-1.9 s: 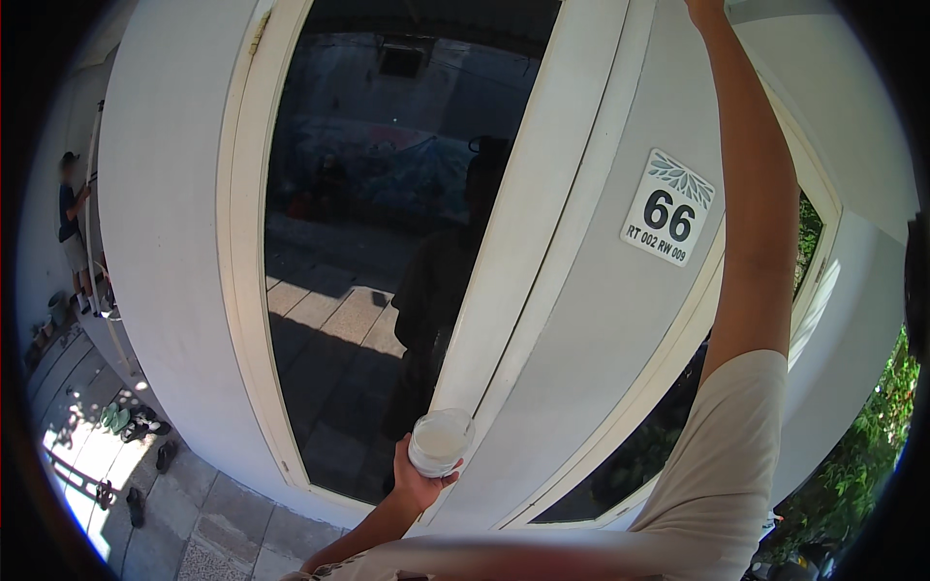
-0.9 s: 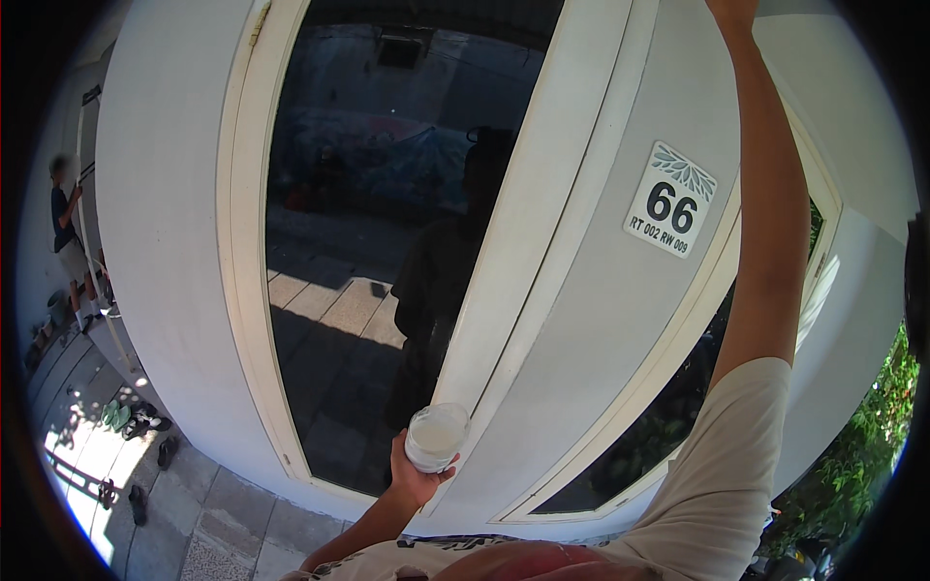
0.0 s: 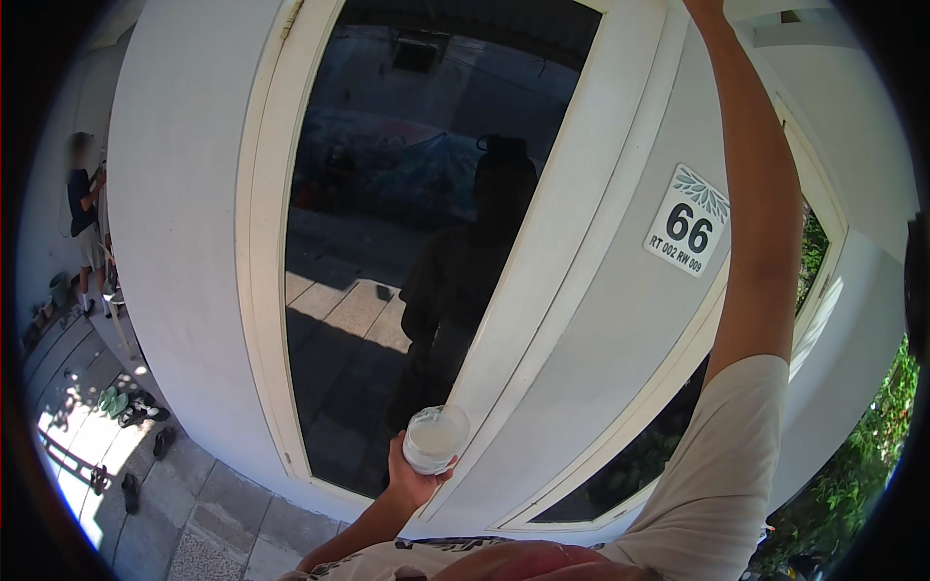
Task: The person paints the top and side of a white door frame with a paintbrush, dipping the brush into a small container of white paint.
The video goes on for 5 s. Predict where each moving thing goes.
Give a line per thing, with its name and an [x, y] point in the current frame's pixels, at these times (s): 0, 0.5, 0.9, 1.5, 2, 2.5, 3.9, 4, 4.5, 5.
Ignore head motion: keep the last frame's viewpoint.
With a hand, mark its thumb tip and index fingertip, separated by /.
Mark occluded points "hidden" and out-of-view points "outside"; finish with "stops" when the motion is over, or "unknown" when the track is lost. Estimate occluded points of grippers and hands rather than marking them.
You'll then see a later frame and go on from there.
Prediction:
clear plastic cup of white paint: [434, 440] [431, 439] [426, 438] [436, 447] [431, 448] [417, 440] [406, 434] [409, 435] [410, 440] [402, 443]
wooden-handled paintbrush: hidden hidden hidden [744, 40] hidden hidden outside outside outside hidden
left hand: [402, 433]/[435, 430] [398, 431]/[431, 429] [393, 431]/[426, 429] [402, 439]/[436, 437] [396, 444]/[429, 438] [382, 436]/[416, 430] [373, 432]/[406, 425] [376, 433]/[409, 426] [375, 436]/[408, 430] [369, 440]/[401, 433]
right hand: outside outside outside [749, 33]/[745, 39] outside outside outside outside outside outside

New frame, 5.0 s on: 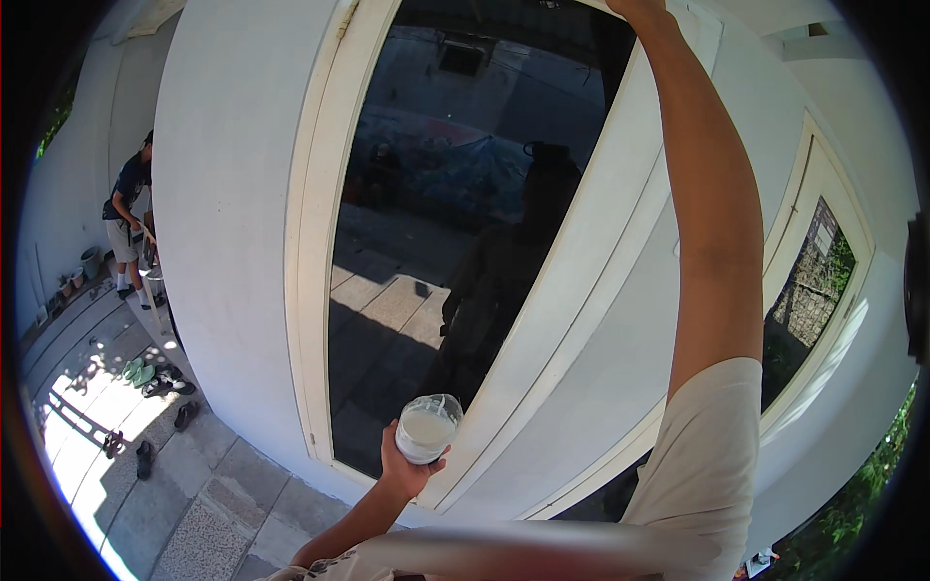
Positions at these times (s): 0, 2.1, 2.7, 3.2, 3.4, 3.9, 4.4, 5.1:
clear plastic cup of white paint: [427, 428] [459, 457] [500, 473] [486, 483] [484, 478] [526, 459] [519, 460] [507, 458]
wooden-handled paintbrush: hidden hidden hidden [726, 202] [739, 158] hidden hidden hidden
white-framed door with dark glass: [450, 232] hidden [450, 281] [420, 278] stops
left hand: [395, 423]/[427, 419] [429, 448]/[459, 442] [472, 462]/[508, 460] [459, 472]/[493, 471] [465, 471]/[492, 464] [505, 455]/[533, 447] [498, 460]/[524, 446] [481, 458]/[511, 445]

